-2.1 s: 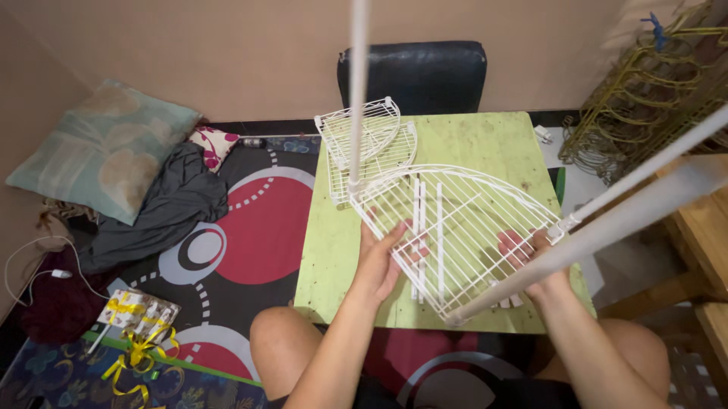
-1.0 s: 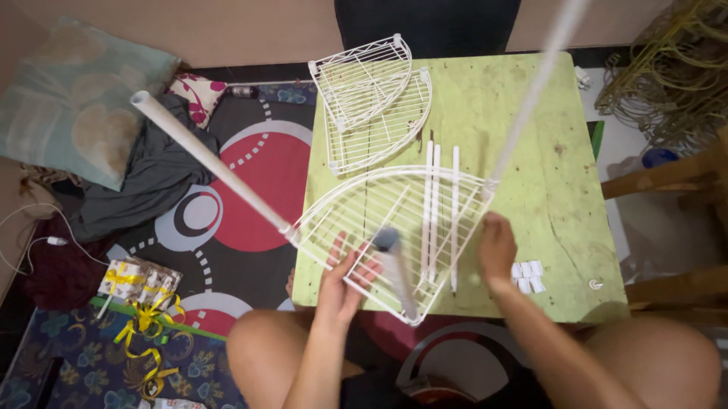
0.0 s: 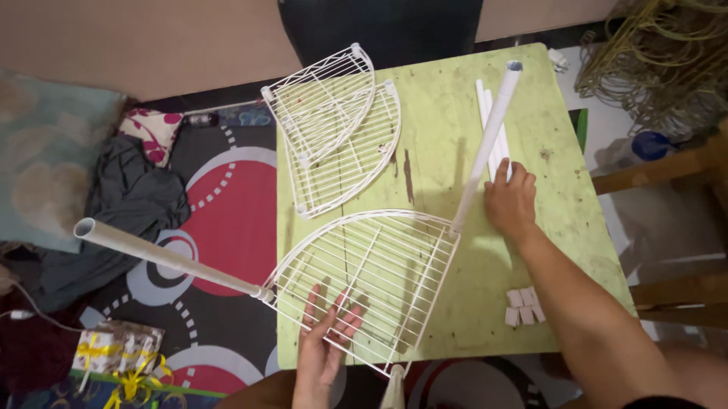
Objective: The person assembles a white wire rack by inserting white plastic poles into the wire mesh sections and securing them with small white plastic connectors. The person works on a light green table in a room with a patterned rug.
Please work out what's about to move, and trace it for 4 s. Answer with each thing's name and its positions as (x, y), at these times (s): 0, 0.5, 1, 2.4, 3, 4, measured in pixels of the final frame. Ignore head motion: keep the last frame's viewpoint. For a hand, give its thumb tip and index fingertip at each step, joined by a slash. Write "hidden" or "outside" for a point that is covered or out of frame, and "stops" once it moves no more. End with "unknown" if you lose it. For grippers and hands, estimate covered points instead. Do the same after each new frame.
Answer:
white wire corner shelf with three upright poles: (364, 278) (388, 268) (389, 259) (393, 253) stops
bunch of three white poles: (496, 142) (497, 142) (496, 151) (499, 159) stops
left hand: (330, 312)/(317, 286) (356, 294)/(346, 272) (355, 283)/(354, 299) (362, 282)/(353, 306) stops
right hand: (486, 188)/(505, 161) (486, 199)/(501, 168) (492, 223)/(501, 193) (480, 208)/(496, 216) (472, 218)/(496, 218) (481, 222)/(499, 230)

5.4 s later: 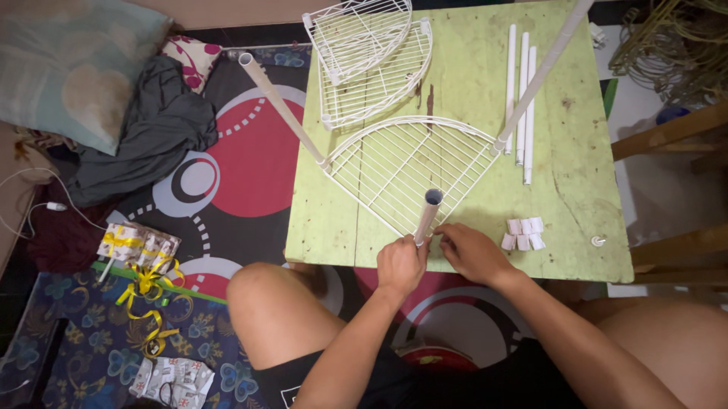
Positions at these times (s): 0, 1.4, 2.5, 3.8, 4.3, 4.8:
left hand: (427, 240)/(413, 249) (325, 170)/(325, 161) (339, 195)/(322, 185) (368, 212)/(347, 200) (377, 217)/(354, 202) (379, 221)/(356, 207)
right hand: (444, 245)/(438, 231) (438, 242)/(437, 231) (450, 249)/(437, 220) (439, 217)/(438, 199) (393, 95)/(394, 97) (380, 73)/(386, 88)

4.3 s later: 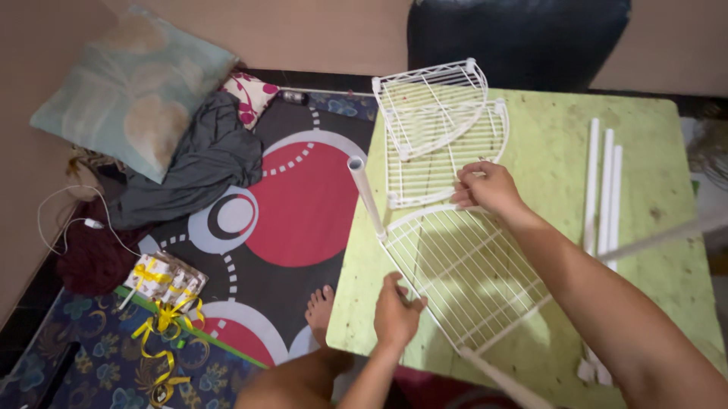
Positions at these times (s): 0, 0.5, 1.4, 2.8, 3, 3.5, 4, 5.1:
white wire corner shelf: (430, 105) (429, 106) (428, 104) (450, 137) (443, 134) (442, 140) (442, 135) (444, 130)
left hand: (425, 301)/(400, 278) (426, 306)/(402, 283) (426, 303)/(412, 299) stops
right hand: (462, 174)/(461, 174) (446, 144)/(450, 158) (443, 135)/(448, 148) (484, 180)/(479, 179) (470, 169)/(465, 170) (472, 171)/(498, 160) (472, 164)/(484, 155) (481, 152)/(514, 151)

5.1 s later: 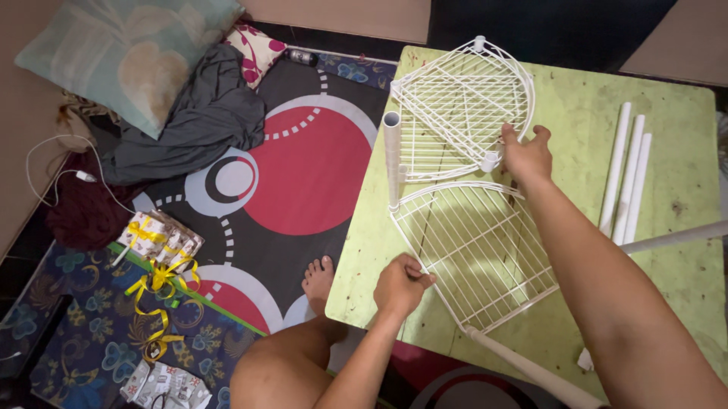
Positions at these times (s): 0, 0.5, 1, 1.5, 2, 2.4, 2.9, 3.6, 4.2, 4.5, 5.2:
white wire corner shelf with three upright poles: (482, 247) (480, 247) (492, 258) (498, 256) stops
white wire corner shelf: (469, 102) (483, 105) stops
small white plastic connector: hidden hidden hidden hidden (604, 347) (635, 360) (584, 364) (561, 401) (568, 408) (544, 385) hidden
left hand: (434, 279)/(417, 273) (431, 279)/(412, 271) (446, 288)/(438, 277) outside/(483, 393) (481, 405)/(478, 390) outside/(475, 376) outside/(554, 372) outside/(570, 389) outside/(574, 401) (529, 406)/(535, 379) outside/(529, 395)
right hand: (504, 130)/(538, 131) (542, 179)/(570, 160) (635, 337)/(636, 318) (671, 348)/(675, 333) (603, 353)/(615, 351) (628, 369)/(637, 355) (582, 382)/(583, 339) (557, 408)/(578, 374) outside/(588, 390) (574, 398)/(600, 361) (627, 369)/(637, 369)

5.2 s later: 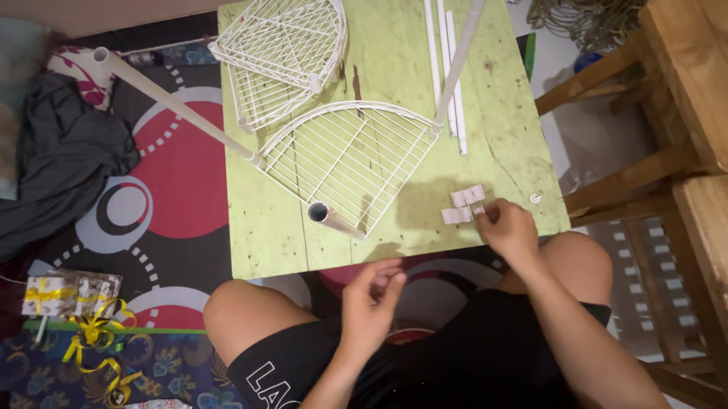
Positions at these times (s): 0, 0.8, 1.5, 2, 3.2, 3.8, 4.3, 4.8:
small white plastic connector: (480, 211) (364, 273) (363, 263) (345, 253) (334, 221) hidden hidden (340, 221)
left hand: (399, 277)/(396, 262) (356, 278)/(346, 254) (338, 296)/(324, 278) (323, 268)/(305, 251) (317, 235)/(311, 205) (325, 199)/(349, 194) (333, 204)/(329, 186) (318, 234)/(313, 198)
right hand: (481, 214)/(490, 211) (386, 293)/(382, 263) (387, 264)/(381, 237) (363, 258)/(364, 231) (347, 231)/(341, 202) (356, 231)/(365, 217) (355, 234)/(366, 221) (351, 241)/(350, 203)

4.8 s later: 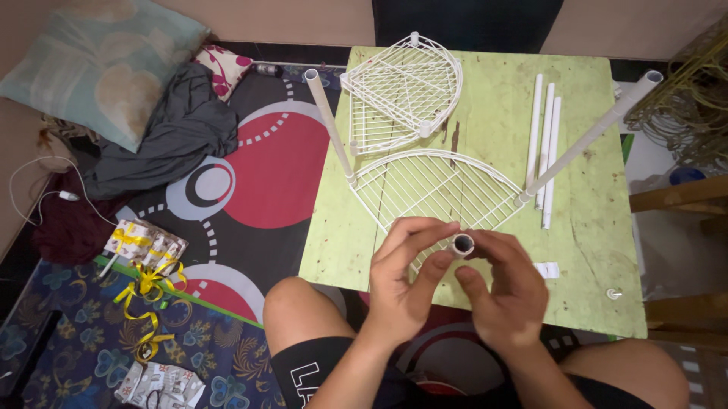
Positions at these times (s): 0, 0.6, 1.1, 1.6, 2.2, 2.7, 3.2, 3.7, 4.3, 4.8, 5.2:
small white plastic connector: (463, 248) (464, 248) (463, 246) (451, 247) (465, 246) (475, 243) (479, 251) (476, 254) stops
left hand: (450, 253)/(454, 221) (456, 251)/(461, 228) (456, 252)/(462, 222) (454, 253)/(466, 231) (455, 253)/(459, 220) (466, 250)/(463, 228) (469, 255)/(465, 233) (467, 260)/(464, 238) stops
right hand: (459, 269)/(471, 235) (469, 255)/(471, 234) (462, 262)/(476, 230) (444, 267)/(460, 242) (467, 258)/(473, 228) (474, 245)/(478, 229) (479, 248)/(482, 243) (475, 255)/(481, 240) stops

